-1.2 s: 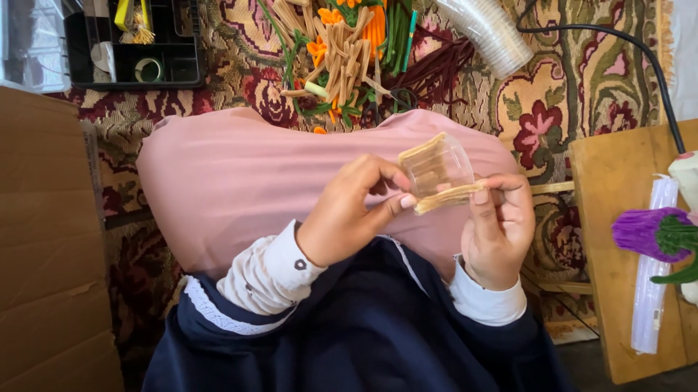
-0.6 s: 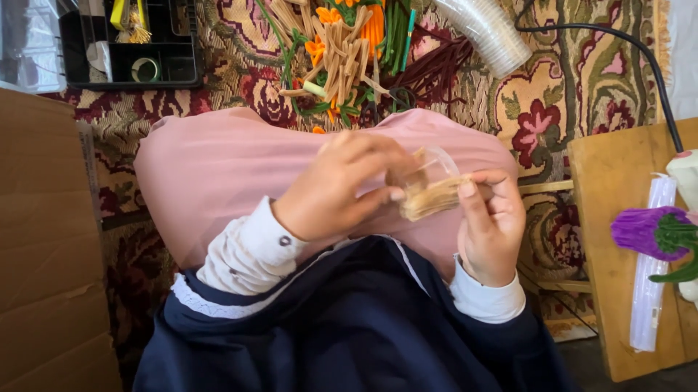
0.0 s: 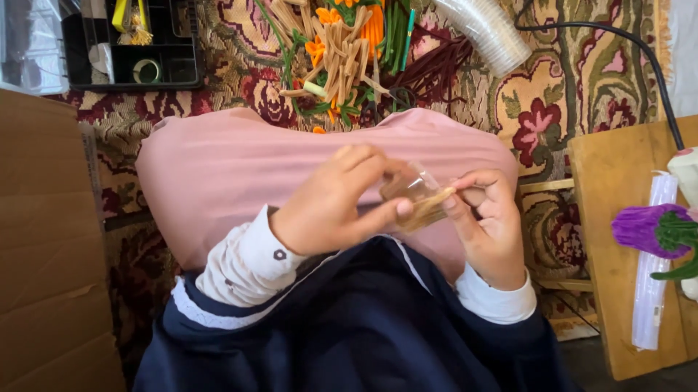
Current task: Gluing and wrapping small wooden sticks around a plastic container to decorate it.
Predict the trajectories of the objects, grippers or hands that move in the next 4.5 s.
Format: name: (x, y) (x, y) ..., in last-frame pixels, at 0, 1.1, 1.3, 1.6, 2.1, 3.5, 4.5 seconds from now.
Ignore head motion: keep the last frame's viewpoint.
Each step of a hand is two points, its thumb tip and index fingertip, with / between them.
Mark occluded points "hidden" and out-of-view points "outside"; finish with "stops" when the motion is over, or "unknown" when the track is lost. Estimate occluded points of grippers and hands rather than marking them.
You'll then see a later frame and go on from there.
clear plastic cup covered with tan sticks: (418, 198) (428, 216) (430, 215) (430, 215) (431, 207) (448, 185) (453, 193)
left hand: (405, 206)/(409, 172) (417, 198)/(424, 189) (421, 199)/(428, 183) (420, 211)/(423, 199) (414, 209)/(421, 188) (423, 208)/(428, 193) (418, 219)/(418, 200)
right hand: (446, 201)/(459, 185) (437, 211)/(441, 184) (444, 211)/(457, 193) (440, 215)/(456, 199) (430, 207)/(444, 190) (437, 213)/(451, 196) (445, 224)/(451, 211)

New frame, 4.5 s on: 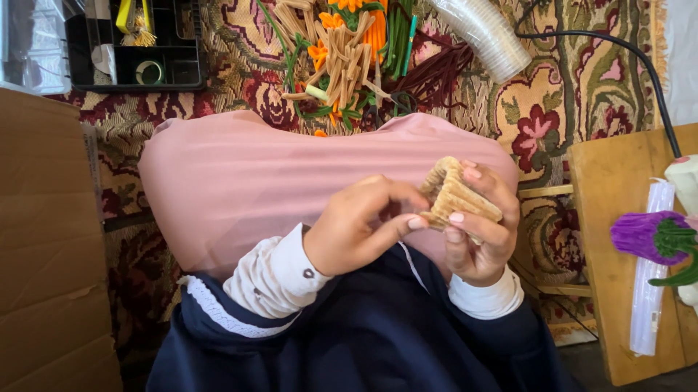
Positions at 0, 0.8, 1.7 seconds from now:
clear plastic cup covered with tan sticks: (458, 196) (452, 184) (466, 179)
left hand: (423, 221)/(423, 203) (424, 223)/(431, 213) (426, 199)/(423, 190)
right hand: (449, 227)/(455, 213) (485, 190)/(476, 170) (491, 188)/(486, 175)

